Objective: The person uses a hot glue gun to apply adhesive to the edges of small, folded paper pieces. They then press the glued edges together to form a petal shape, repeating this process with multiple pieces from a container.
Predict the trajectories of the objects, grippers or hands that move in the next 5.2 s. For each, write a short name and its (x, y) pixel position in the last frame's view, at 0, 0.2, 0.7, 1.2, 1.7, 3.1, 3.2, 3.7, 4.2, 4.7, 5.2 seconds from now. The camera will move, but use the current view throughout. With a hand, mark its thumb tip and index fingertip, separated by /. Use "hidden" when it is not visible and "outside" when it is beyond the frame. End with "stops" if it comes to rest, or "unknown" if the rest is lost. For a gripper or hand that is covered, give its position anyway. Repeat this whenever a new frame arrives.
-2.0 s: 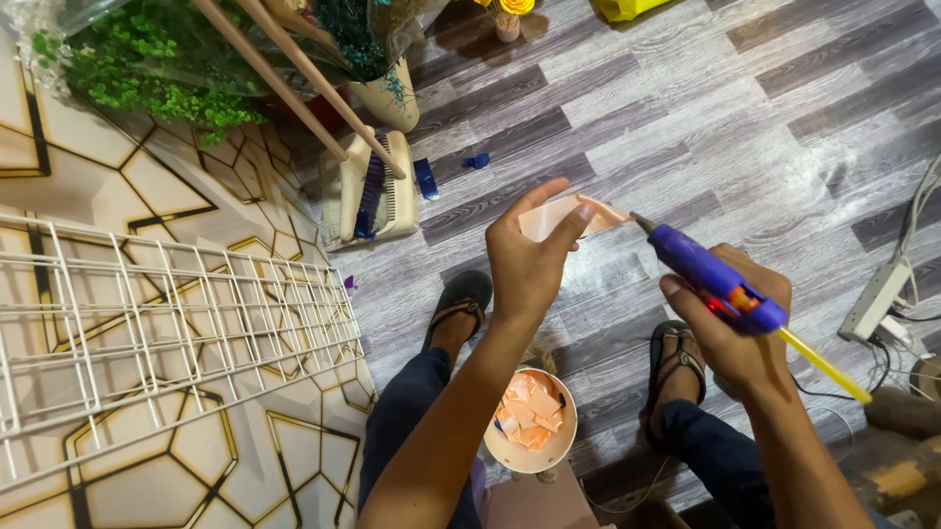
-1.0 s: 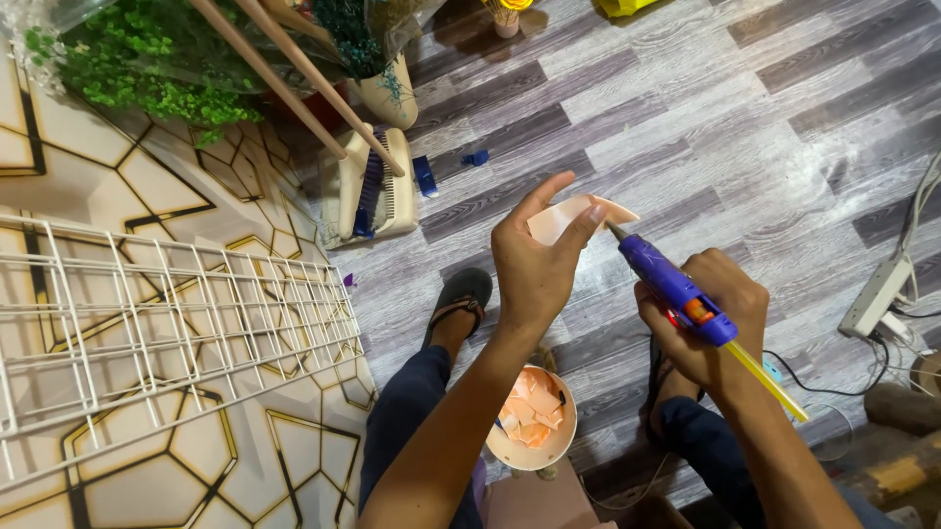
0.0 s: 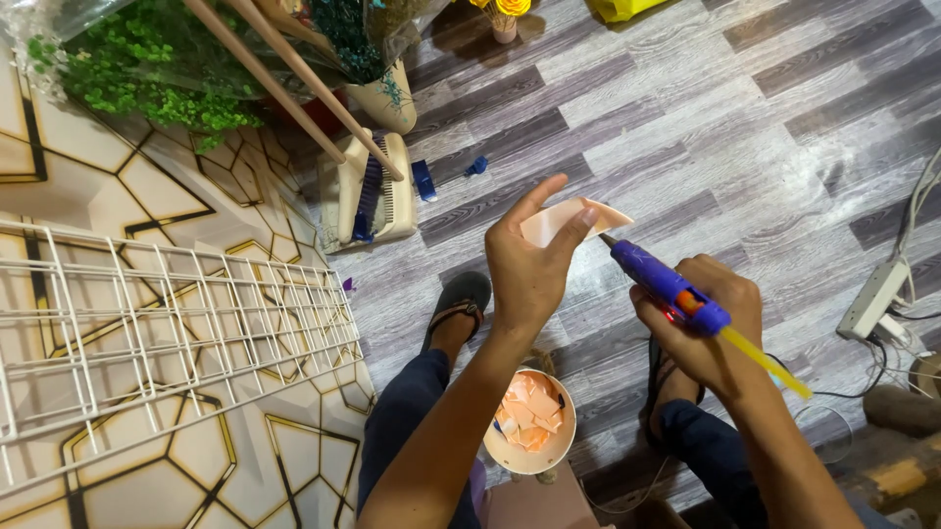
purple hot glue gun: (665, 284) (684, 261) (729, 238) (726, 239) (725, 242) (735, 248) (747, 245) (690, 296) (666, 290) stops
peach petal strip: (575, 219) (576, 220) (614, 242) (617, 249) (621, 254) (620, 251) (627, 244) (597, 198) (609, 209) stops
left hand: (593, 207)/(567, 177) (594, 209)/(571, 181) (636, 237)/(623, 202) (651, 243)/(632, 207) (652, 251)/(638, 212) (651, 253)/(630, 200) (637, 248)/(615, 196) (572, 202)/(537, 164) (584, 208)/(553, 164) stops
right hand: (643, 292)/(678, 320) (649, 275)/(658, 284) (679, 255)/(688, 257) (660, 266)/(687, 269) (658, 262)/(684, 272) (661, 258)/(687, 274) (671, 259)/(693, 265) (646, 293)/(658, 300) (640, 288)/(665, 312) stops

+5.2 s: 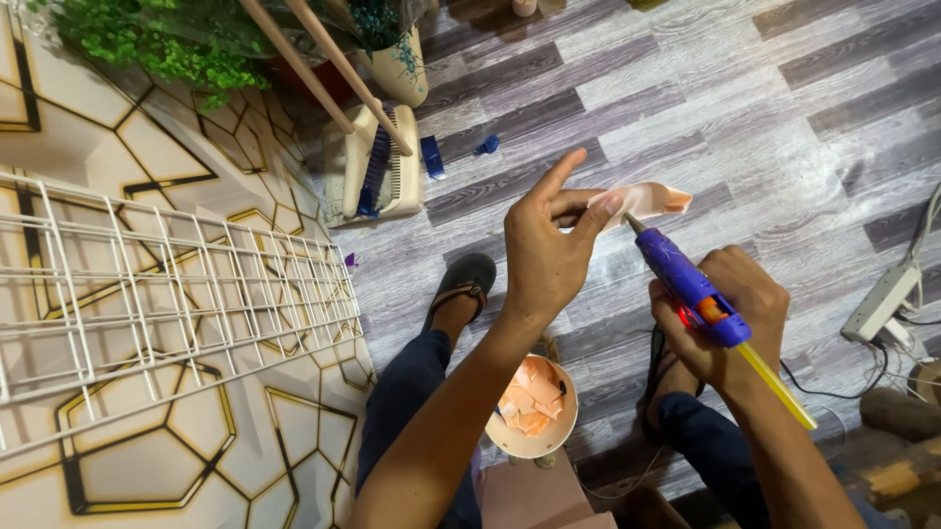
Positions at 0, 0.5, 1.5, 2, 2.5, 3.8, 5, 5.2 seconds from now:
purple hot glue gun: (690, 285) (685, 270) (816, 237) (808, 241) (808, 240) (715, 280) (694, 289) (696, 289)
peach petal strip: (641, 200) (636, 199) (707, 233) (698, 235) (695, 234) (635, 190) (648, 197) (646, 196)
left hand: (619, 199)/(583, 148) (614, 197)/(581, 150) (678, 244)/(668, 208) (677, 241)/(661, 201) (677, 243)/(658, 197) (614, 201)/(569, 137) (627, 206)/(589, 137) (626, 204)/(589, 138)
right hand: (659, 285)/(688, 314) (659, 284)/(679, 297) (726, 243)/(758, 254) (715, 245)/(749, 259) (715, 244)/(747, 259) (671, 280)/(685, 296) (665, 289)/(699, 318) (665, 288)/(700, 319)

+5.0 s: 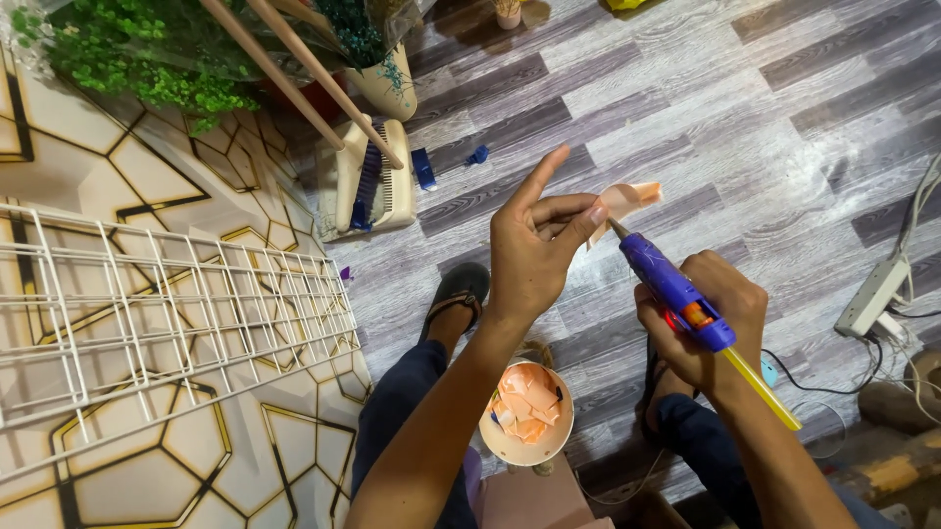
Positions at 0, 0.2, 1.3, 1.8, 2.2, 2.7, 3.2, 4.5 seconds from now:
purple hot glue gun: (675, 289) (677, 289) (745, 247) (759, 241) (758, 240) (752, 232) (821, 236) (723, 247)
peach petal strip: (623, 201) (622, 201) (667, 223) (682, 229) (680, 229) (641, 226) hidden hidden
left hand: (603, 211)/(565, 145) (602, 209)/(565, 146) (651, 241)/(611, 177) (667, 257)/(639, 194) (662, 257)/(635, 190) (627, 257)/(591, 188) (551, 426)/(536, 412) (557, 394)/(561, 395)
right hand: (647, 291)/(680, 318) (647, 289)/(682, 318) (656, 248)/(693, 258) (671, 252)/(707, 259) (675, 248)/(708, 254) (672, 249)/(701, 245) (753, 235)/(779, 238) (661, 264)/(675, 262)

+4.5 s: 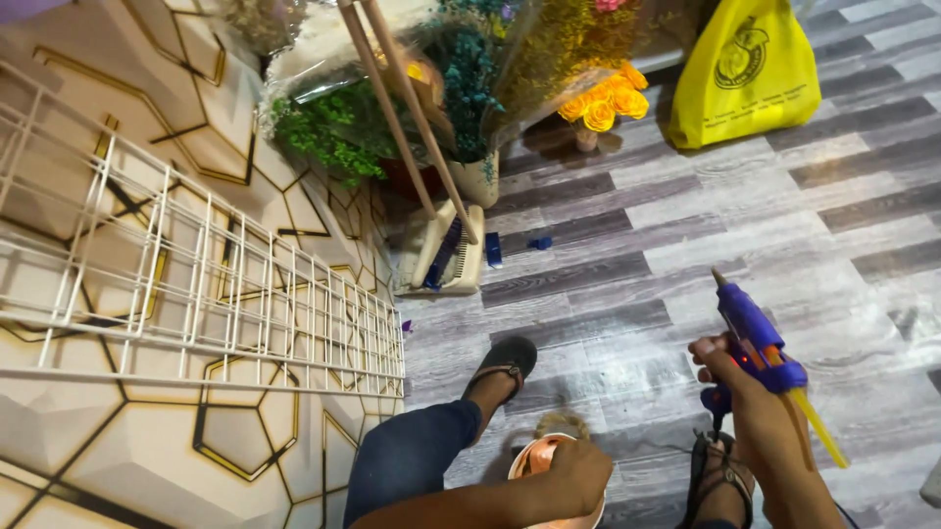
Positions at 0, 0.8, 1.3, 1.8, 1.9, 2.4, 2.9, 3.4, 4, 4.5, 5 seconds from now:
purple hot glue gun: (756, 338) (733, 341) (777, 327) (774, 329) (768, 327) (773, 331) (696, 360) (696, 362) (704, 361) (732, 350) (768, 325)
peach petal strip: hidden (670, 332) (685, 333) (678, 331) (682, 333) (665, 313) (639, 277) (644, 280) (644, 281) (648, 287) (664, 317)
left hand: (588, 481)/(592, 485) (635, 328)/(646, 325) (626, 293)/(632, 294) (652, 294)/(649, 301) (675, 311)/(667, 319) (664, 309)/(660, 313) (633, 275)/(632, 289) (637, 276)/(641, 286) (640, 279)/(644, 277) (640, 282)/(646, 278) (669, 305)/(663, 332)
right hand: (698, 346)/(711, 347) (685, 339)/(699, 331) (716, 331)/(743, 328) (712, 332)/(740, 337) (705, 332)/(735, 339) (719, 330)/(716, 334) (674, 362)/(688, 377) (678, 366)/(698, 389) (682, 363)/(699, 386) (692, 354)/(695, 349) (709, 345)/(728, 344)

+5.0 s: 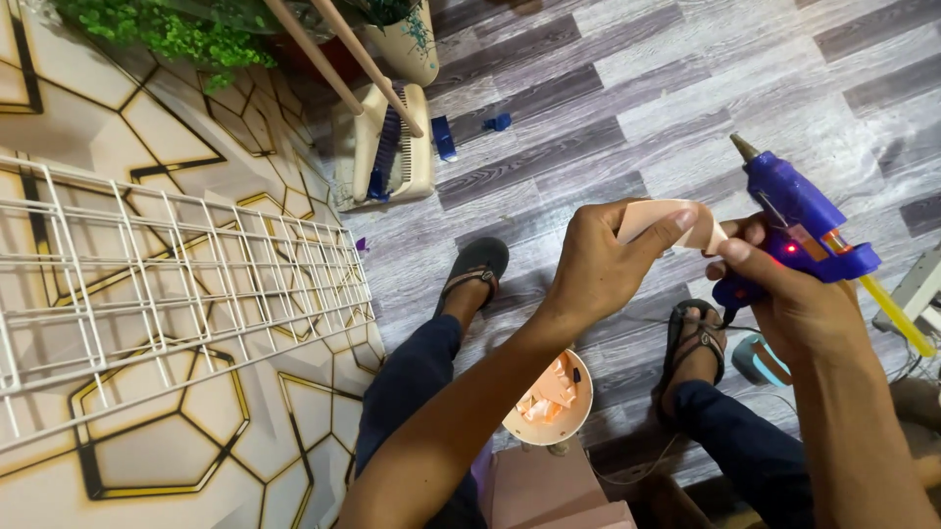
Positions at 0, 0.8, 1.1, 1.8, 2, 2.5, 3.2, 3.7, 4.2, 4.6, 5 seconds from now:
purple hot glue gun: (804, 216) (800, 222) (786, 228) (723, 277) (723, 279) (723, 277) (771, 227) (806, 228) (802, 231) (799, 229) (814, 229)
peach petal strip: (673, 222) (668, 231) (668, 234) (626, 183) (626, 183) (627, 184) (642, 195) (661, 220) (670, 229) (668, 229) (678, 231)
left hand: (689, 214)/(676, 245) (707, 233)/(702, 225) (699, 232)/(692, 202) (645, 174)/(622, 137) (646, 175)/(625, 136) (648, 179)/(623, 141) (660, 188)/(641, 151) (687, 214)/(677, 179) (704, 226)/(692, 188) stops
right hand: (726, 247)/(749, 242) (706, 242)/(746, 233) (696, 245)/(729, 249) (678, 272)/(702, 281) (683, 271)/(714, 292) (685, 271)/(720, 296) (718, 235)/(720, 233) (716, 251)/(748, 255) (709, 245)/(744, 256) (709, 247)/(742, 255) (711, 246)/(754, 256)

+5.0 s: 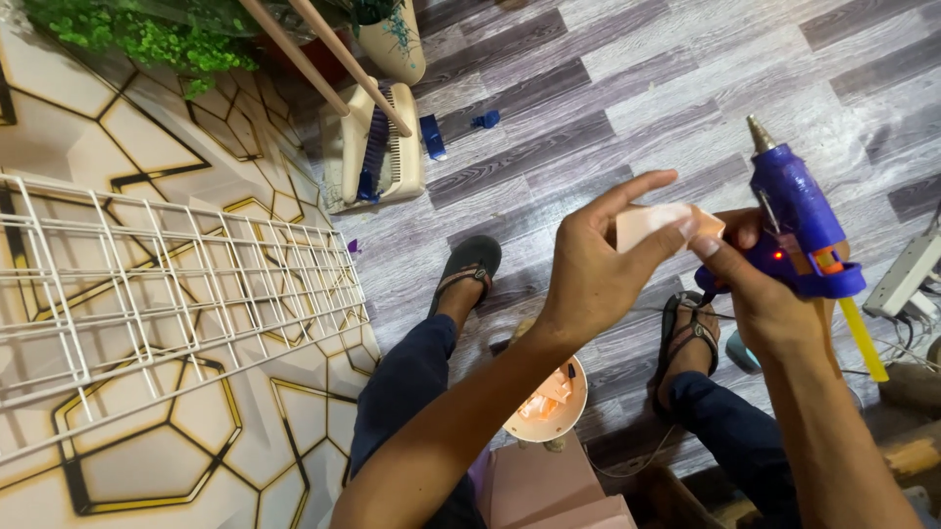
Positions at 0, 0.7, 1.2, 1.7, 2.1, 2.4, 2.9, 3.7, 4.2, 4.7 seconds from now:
purple hot glue gun: (801, 219) (720, 273) (702, 273) (706, 272) (707, 273) (744, 241) (857, 214) (851, 218) (849, 220) (848, 211)
peach petal strip: (666, 225) (642, 165) (647, 168) (647, 170) (649, 170) (659, 178) (704, 209) (706, 215) (704, 216) (714, 218)
left hand: (689, 226)/(678, 177) (615, 164)/(607, 141) (628, 170)/(618, 139) (627, 171)/(617, 138) (629, 170)/(620, 138) (627, 174)/(617, 140) (644, 187)/(670, 170) (687, 236)/(685, 197) (688, 232)/(680, 206) (687, 226)/(681, 176)
right hand: (699, 239)/(742, 248) (675, 269)/(689, 274) (665, 268)/(701, 296) (673, 268)/(709, 297) (671, 267)/(705, 298) (688, 236)/(720, 261) (748, 219)/(785, 230) (741, 228)/(777, 236) stops

